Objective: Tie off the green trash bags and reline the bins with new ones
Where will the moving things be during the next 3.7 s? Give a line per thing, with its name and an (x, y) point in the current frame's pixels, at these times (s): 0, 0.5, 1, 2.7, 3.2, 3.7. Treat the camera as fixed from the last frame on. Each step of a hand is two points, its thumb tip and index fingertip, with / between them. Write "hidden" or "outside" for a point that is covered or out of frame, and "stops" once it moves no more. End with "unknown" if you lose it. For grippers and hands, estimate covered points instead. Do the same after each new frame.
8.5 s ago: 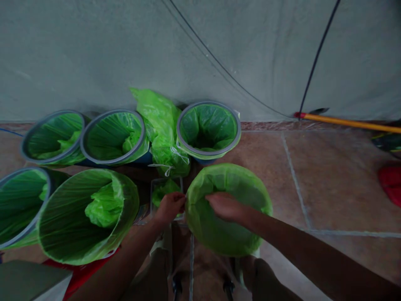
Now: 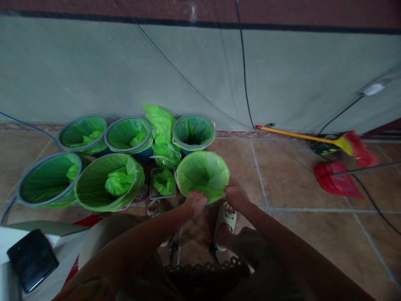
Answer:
left hand: (203, 202)/(203, 205) (202, 202)/(202, 204) (203, 203)/(202, 205) (194, 200)/(195, 199) unknown
right hand: (225, 194)/(224, 196) (223, 194)/(222, 198) (222, 203)/(214, 192) (225, 200)/(218, 199) (218, 207)/(216, 209) (213, 212)/(207, 204)

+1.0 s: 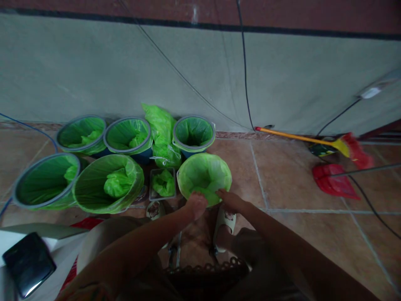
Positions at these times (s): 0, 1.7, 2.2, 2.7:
left hand: (203, 205)/(202, 207) (194, 202)/(195, 201) unknown
right hand: (223, 205)/(214, 194) (225, 202)/(219, 201) (218, 208)/(217, 211) (214, 214)/(208, 206)

